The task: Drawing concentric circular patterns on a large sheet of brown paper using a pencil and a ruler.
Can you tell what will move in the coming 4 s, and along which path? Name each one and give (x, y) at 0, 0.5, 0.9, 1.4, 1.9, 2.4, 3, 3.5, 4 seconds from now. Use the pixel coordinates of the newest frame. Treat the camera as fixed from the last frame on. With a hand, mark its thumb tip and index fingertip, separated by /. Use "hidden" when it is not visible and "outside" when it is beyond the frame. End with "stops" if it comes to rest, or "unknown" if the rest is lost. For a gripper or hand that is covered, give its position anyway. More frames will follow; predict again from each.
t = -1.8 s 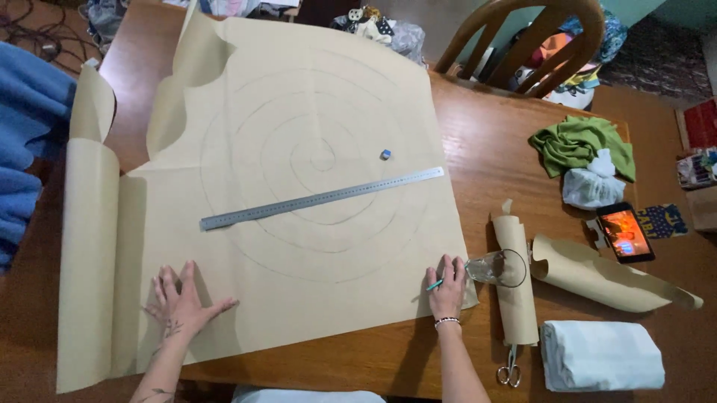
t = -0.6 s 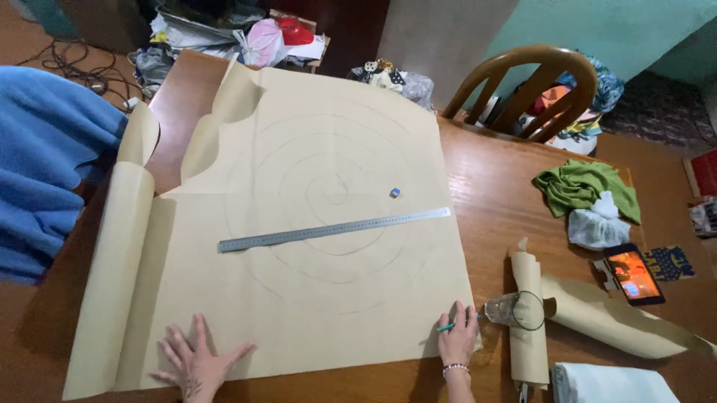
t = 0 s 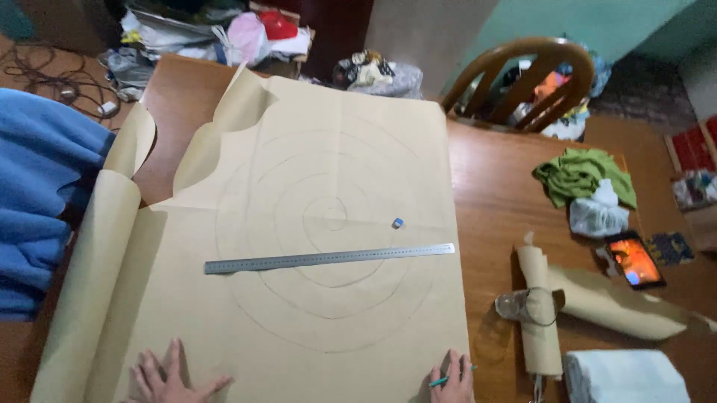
teal pencil: (448, 377) (412, 379) (421, 326) stops
left hand: (229, 381)/(172, 345) (206, 343)/(177, 311) (201, 297)/(171, 268) (192, 291)/(169, 264) (195, 293)/(169, 264) stops
right hand: (437, 369)/(453, 353) (407, 361)/(420, 347) (406, 313)/(430, 311) stops

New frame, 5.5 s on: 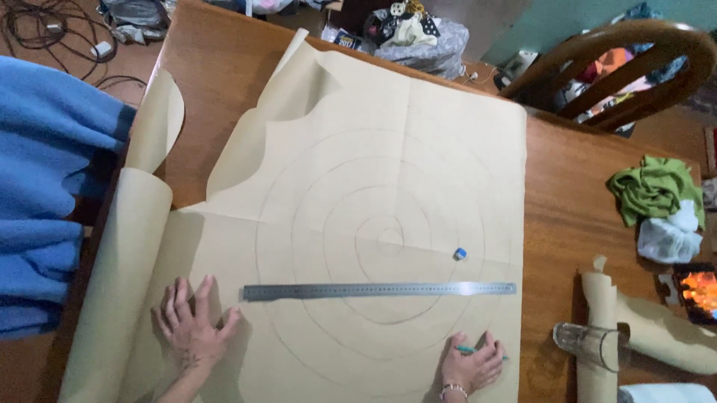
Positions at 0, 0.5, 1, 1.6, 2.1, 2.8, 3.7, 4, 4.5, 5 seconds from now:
teal pencil: (479, 354) (416, 247) (285, 197) (284, 212) (284, 206) (284, 197) (286, 192) (290, 181) (313, 158) (327, 140)
left hand: (236, 314)/(208, 283) (259, 196)/(264, 185) (284, 122)/(285, 113) (266, 118)/(275, 112) (264, 120)/(276, 112) (264, 120)/(276, 113) (263, 119)/(276, 112) (261, 119)/(275, 110) (263, 113)/(277, 113) (264, 111)/(277, 112)
right hand: (462, 337)/(488, 337) (415, 250)/(413, 241) (283, 195)/(287, 201) (275, 217)/(276, 214) (274, 210)/(277, 208) (272, 205)/(277, 201) (273, 194)/(275, 196) (278, 183)/(278, 184) (298, 157)/(301, 157) (315, 137)/(318, 137)

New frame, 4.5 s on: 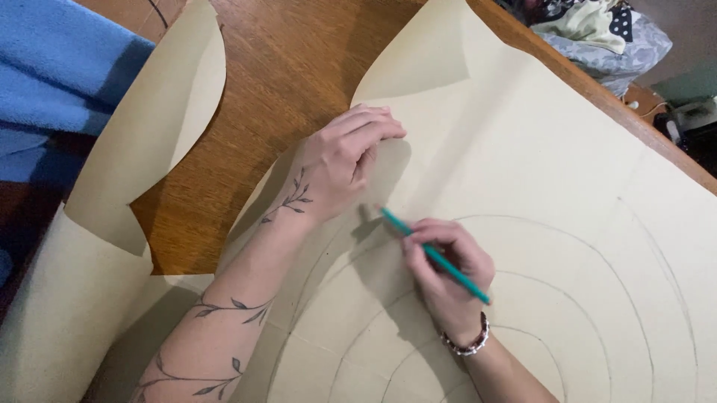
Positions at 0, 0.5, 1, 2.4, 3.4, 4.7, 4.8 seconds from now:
teal pencil: (435, 254) (472, 222) (492, 217) (486, 221) (541, 225) (611, 244) (626, 250)
left hand: (374, 134)/(400, 139) (378, 133)/(401, 140) (378, 132)/(407, 138) (426, 226)/(424, 132) (450, 250)/(426, 121) stops
right hand: (408, 240)/(412, 240) (450, 206)/(456, 208) (473, 201)/(476, 201) (475, 205)/(480, 204) (523, 208)/(530, 210) (612, 227)/(613, 235) (616, 230)/(618, 239)

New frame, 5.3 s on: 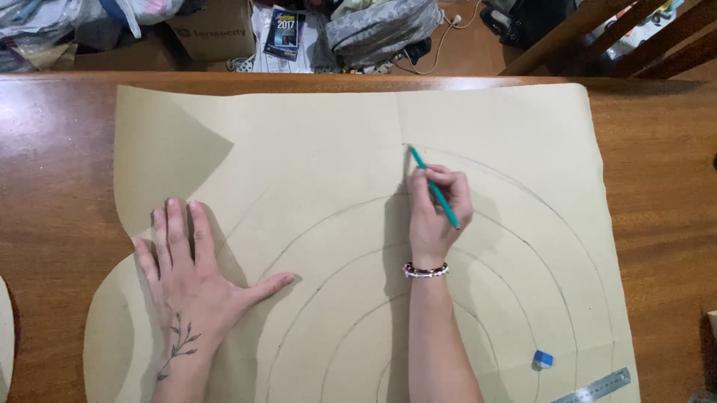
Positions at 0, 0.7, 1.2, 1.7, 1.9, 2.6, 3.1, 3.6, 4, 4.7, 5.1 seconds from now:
teal pencil: (434, 186) (367, 204) (372, 201) (358, 206) (335, 220) (344, 219) (327, 226) (318, 234) (299, 245) (310, 239) (286, 259)
left hand: (292, 279)/(193, 201) (293, 279)/(193, 201) (291, 280)/(192, 202) (291, 281)/(189, 201) (290, 281)/(189, 201) (291, 279)/(186, 201) (292, 280)/(186, 202) (286, 279)/(187, 202) (155, 253)/(170, 211) (147, 262)/(169, 211) (148, 263)/(167, 210)
right hand: (417, 172)/(422, 180) (357, 195)/(363, 199) (358, 197)/(361, 199) (343, 202)/(347, 206) (322, 214)/(326, 217) (326, 212)/(330, 217) (306, 223)/(313, 228) (296, 230)/(306, 232) (279, 238)/(289, 242) (291, 227)/(301, 237) (264, 257)/(275, 262)

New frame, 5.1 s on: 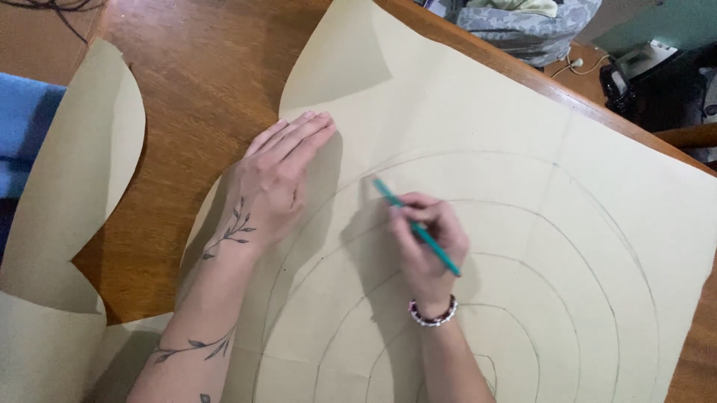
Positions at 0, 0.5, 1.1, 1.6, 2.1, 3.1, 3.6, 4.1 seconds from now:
teal pencil: (417, 226) (410, 229) (469, 237) outside outside outside outside outside
left hand: (287, 167)/(334, 126) (291, 164)/(334, 126) (296, 165)/(337, 131) (298, 164)/(316, 163) outside outside outside outside
right hand: (394, 214)/(404, 223) (384, 219)/(398, 229) (453, 234)/(457, 232) outside/(581, 356) outside outside outside outside

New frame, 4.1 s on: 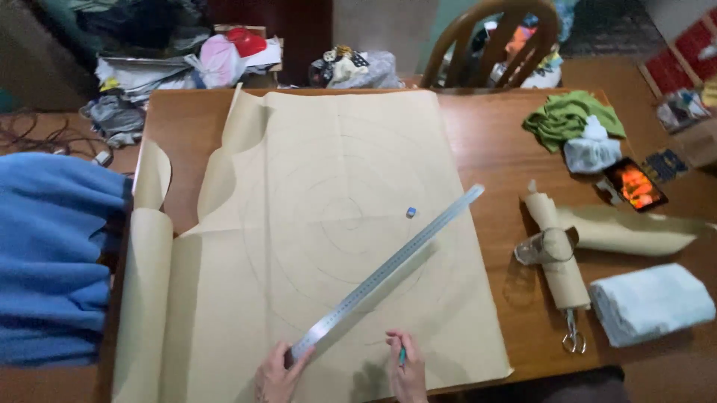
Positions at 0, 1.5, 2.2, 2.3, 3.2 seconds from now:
teal pencil: (402, 354) (517, 328) (478, 288) (475, 281) (475, 282)
long steel ruler: (389, 269) (490, 235) (497, 240) stops
left hand: (311, 352)/(293, 359) (308, 356)/(290, 345) (275, 327)/(240, 326) (266, 321)/(231, 325) (263, 320)/(229, 320)
right hand: (397, 340)/(387, 336) (506, 322)/(518, 306) (465, 279)/(479, 268) (465, 273)/(479, 264) (463, 273)/(476, 267)

